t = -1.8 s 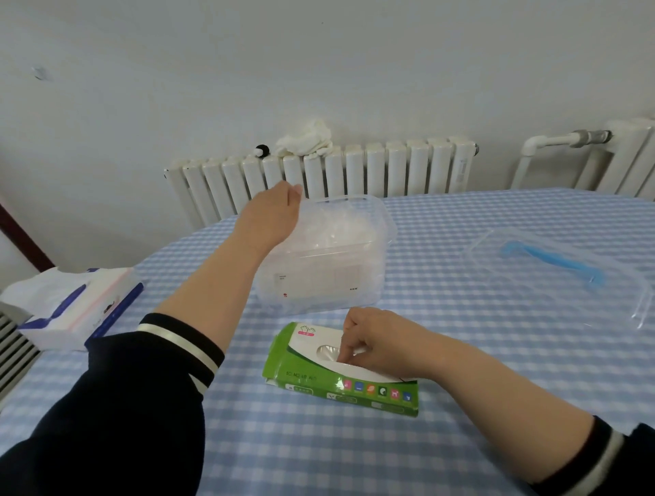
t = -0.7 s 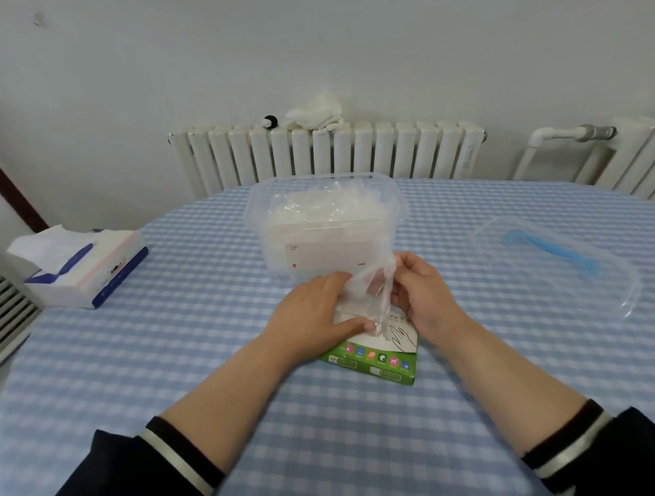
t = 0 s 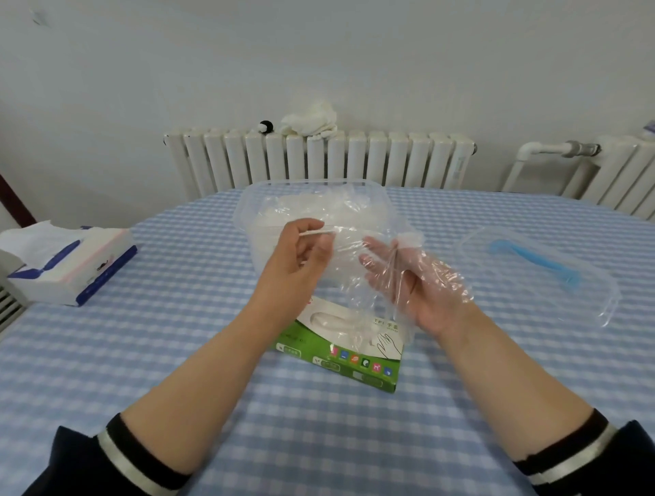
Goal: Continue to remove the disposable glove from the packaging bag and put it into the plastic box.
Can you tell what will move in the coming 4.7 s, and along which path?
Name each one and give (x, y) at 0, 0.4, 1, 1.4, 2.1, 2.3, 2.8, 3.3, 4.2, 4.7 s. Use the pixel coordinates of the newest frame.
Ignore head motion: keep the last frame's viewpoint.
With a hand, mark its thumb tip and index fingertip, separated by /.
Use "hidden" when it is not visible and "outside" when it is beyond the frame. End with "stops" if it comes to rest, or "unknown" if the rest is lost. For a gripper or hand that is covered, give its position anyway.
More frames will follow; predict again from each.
green and white glove package: (340, 344) (340, 344) (340, 344) (340, 344) (340, 344) (335, 340) (332, 342) (328, 335) stops
clear disposable glove: (383, 273) (370, 271) (316, 204) (312, 218) hidden hidden hidden hidden hidden hidden
clear disposable glove: hidden hidden hidden hidden hidden hidden hidden (346, 263) (333, 266) (331, 197)
left hand: (330, 233)/(328, 224) (345, 215)/(358, 204) (302, 231)/(296, 207) (286, 223)/(289, 213) (270, 186)/(280, 177) (306, 221)/(315, 215) (325, 340)/(327, 289) (337, 266)/(342, 254) (322, 193)/(317, 233) (272, 196)/(277, 174)
right hand: (387, 244)/(382, 247) (405, 229)/(362, 235) (322, 182)/(320, 165) (328, 240)/(331, 240) (333, 243)/(339, 245) (335, 323)/(318, 313) (327, 319)/(325, 324) (356, 237)/(346, 265) (335, 249)/(336, 232) (382, 166)/(387, 157)

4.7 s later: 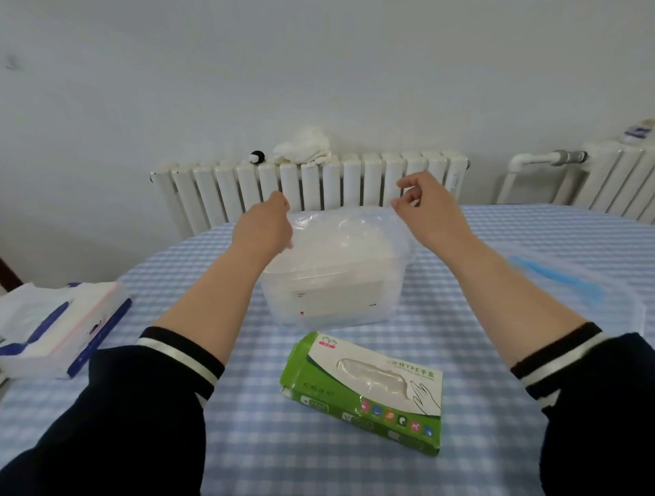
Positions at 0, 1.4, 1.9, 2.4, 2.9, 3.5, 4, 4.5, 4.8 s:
green and white glove package: (364, 391) (360, 386) (351, 372) stops
clear disposable glove: hidden hidden (360, 344) (383, 312) (369, 257) (346, 242) (337, 238) (324, 249) (335, 245)
left hand: (280, 235)/(282, 210) (316, 248)/(289, 287) (296, 244)/(276, 280) (379, 281)/(377, 247) (340, 212)/(338, 204) (295, 229)/(298, 220) (326, 249)/(304, 220) (319, 261)/(299, 228) (304, 261)/(300, 251)
right hand: (395, 197)/(399, 187) (354, 364)/(354, 373) (369, 318)/(368, 324) (401, 271)/(386, 296) (410, 256)/(377, 304) (406, 258)/(375, 294) (342, 250)/(327, 243) (327, 265)/(323, 246) (370, 233)/(368, 235)

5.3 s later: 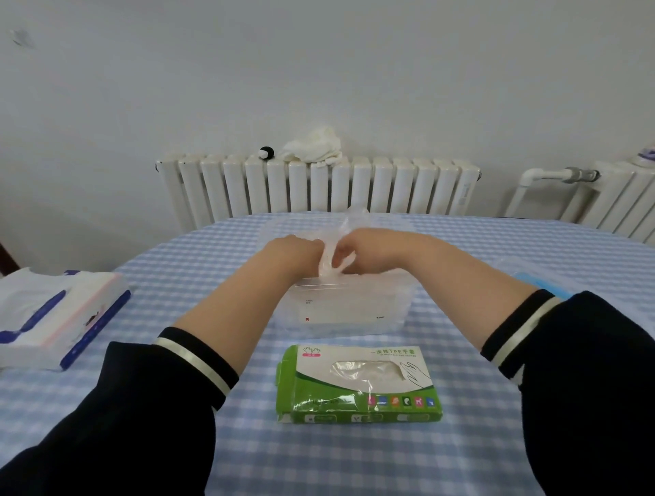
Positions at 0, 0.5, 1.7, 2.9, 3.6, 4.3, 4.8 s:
clear disposable glove: hidden hidden hidden (392, 333) (378, 352) (392, 324) (358, 245)
left hand: (317, 265)/(311, 256) (314, 271)/(297, 263) (369, 406)/(367, 334) (359, 324)/(374, 329) (395, 294)/(414, 286) (352, 250)/(393, 249) (316, 222)/(316, 240)
right hand: (344, 271)/(334, 269) (358, 289)/(350, 288) (367, 373)/(332, 363) (420, 278)/(399, 296) (382, 347)/(362, 313) (405, 306)/(408, 269) (387, 215)/(392, 202)

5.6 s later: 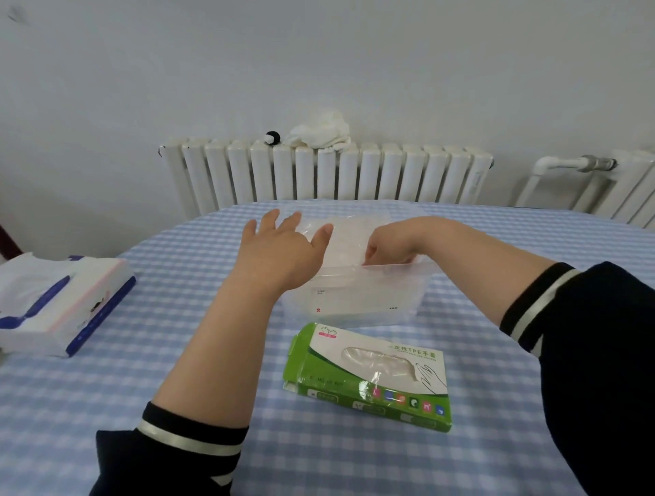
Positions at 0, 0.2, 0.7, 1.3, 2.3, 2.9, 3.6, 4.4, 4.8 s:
clear disposable glove: hidden hidden hidden hidden (417, 333) (392, 247) (346, 247) hidden hidden
left hand: (327, 227)/(302, 233) (325, 225)/(297, 237) (292, 222)/(282, 240) (359, 399)/(381, 336) (394, 293)/(390, 244) (408, 199)/(402, 202) (307, 241)/(316, 230) (305, 253)/(305, 214) (284, 210)/(299, 217)
right hand: (361, 270)/(376, 272) (368, 247)/(373, 254) (397, 263)/(396, 263) (362, 373)/(345, 370) (420, 275)/(399, 293) (376, 283)/(364, 292) (369, 274)/(363, 255) (395, 234)/(389, 233) (369, 250)/(361, 247)

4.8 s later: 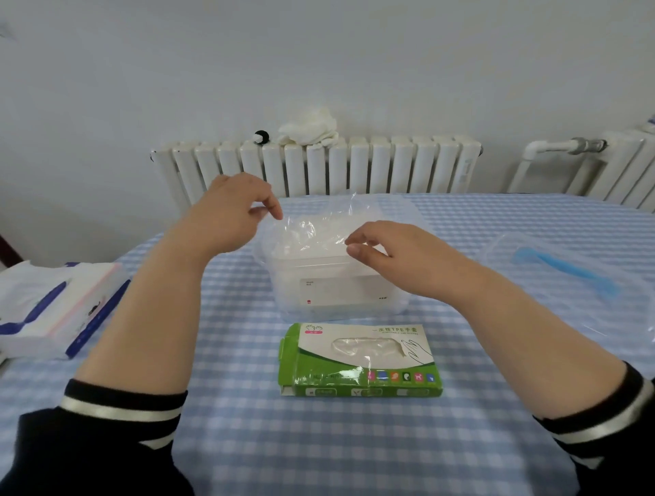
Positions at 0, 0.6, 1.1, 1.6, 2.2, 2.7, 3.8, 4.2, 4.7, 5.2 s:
green and white glove package: (359, 360) (357, 363) (356, 369) (359, 370) (360, 366) (360, 366) (360, 366) (360, 366) (360, 371) (359, 376)
clear disposable glove: hidden hidden (346, 349) (394, 300) (379, 264) (338, 220) hidden hidden hidden hidden
left hand: (267, 208)/(282, 214) (372, 283)/(358, 275) (341, 398)/(345, 333) (361, 387)/(357, 326) (345, 215)/(350, 217) (321, 198)/(314, 179) (303, 205)/(308, 250) (286, 230)/(293, 248) (369, 383)/(361, 325) (358, 394)/(355, 336)
right hand: (348, 242)/(343, 240) (352, 331)/(349, 331) (352, 354)/(348, 355) (394, 281)/(381, 286) (446, 232)/(410, 245) (328, 234)/(335, 214) (394, 233)/(399, 239) (367, 347)/(352, 351) (357, 354)/(351, 358) (353, 362)/(341, 363)

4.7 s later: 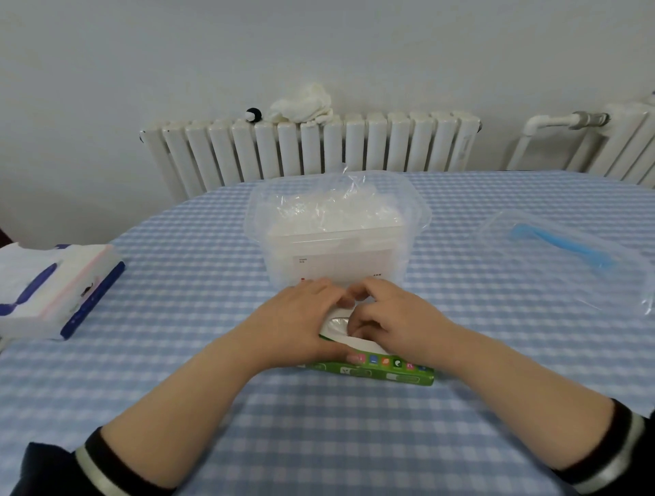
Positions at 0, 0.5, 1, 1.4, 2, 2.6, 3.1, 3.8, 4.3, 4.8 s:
clear disposable glove: hidden (340, 329) (361, 292) (391, 287) (351, 212) (323, 195) (338, 201) hidden hidden hidden
left hand: (363, 357)/(355, 301) (352, 367)/(349, 311) (351, 366)/(355, 308) (375, 269)/(359, 238) (346, 157)/(356, 165) (299, 200)/(290, 171) (282, 205)/(281, 183) (280, 192)/(284, 202) (366, 363)/(362, 296) (365, 372)/(361, 308)
right hand: (351, 330)/(346, 333) (348, 337)/(336, 338) (384, 255)/(377, 275) (398, 241)/(387, 271) (353, 255)/(322, 235) (318, 224)/(333, 205) (372, 171)/(387, 181) (364, 290)/(366, 293) (344, 349)/(337, 330) (414, 215)/(401, 257)

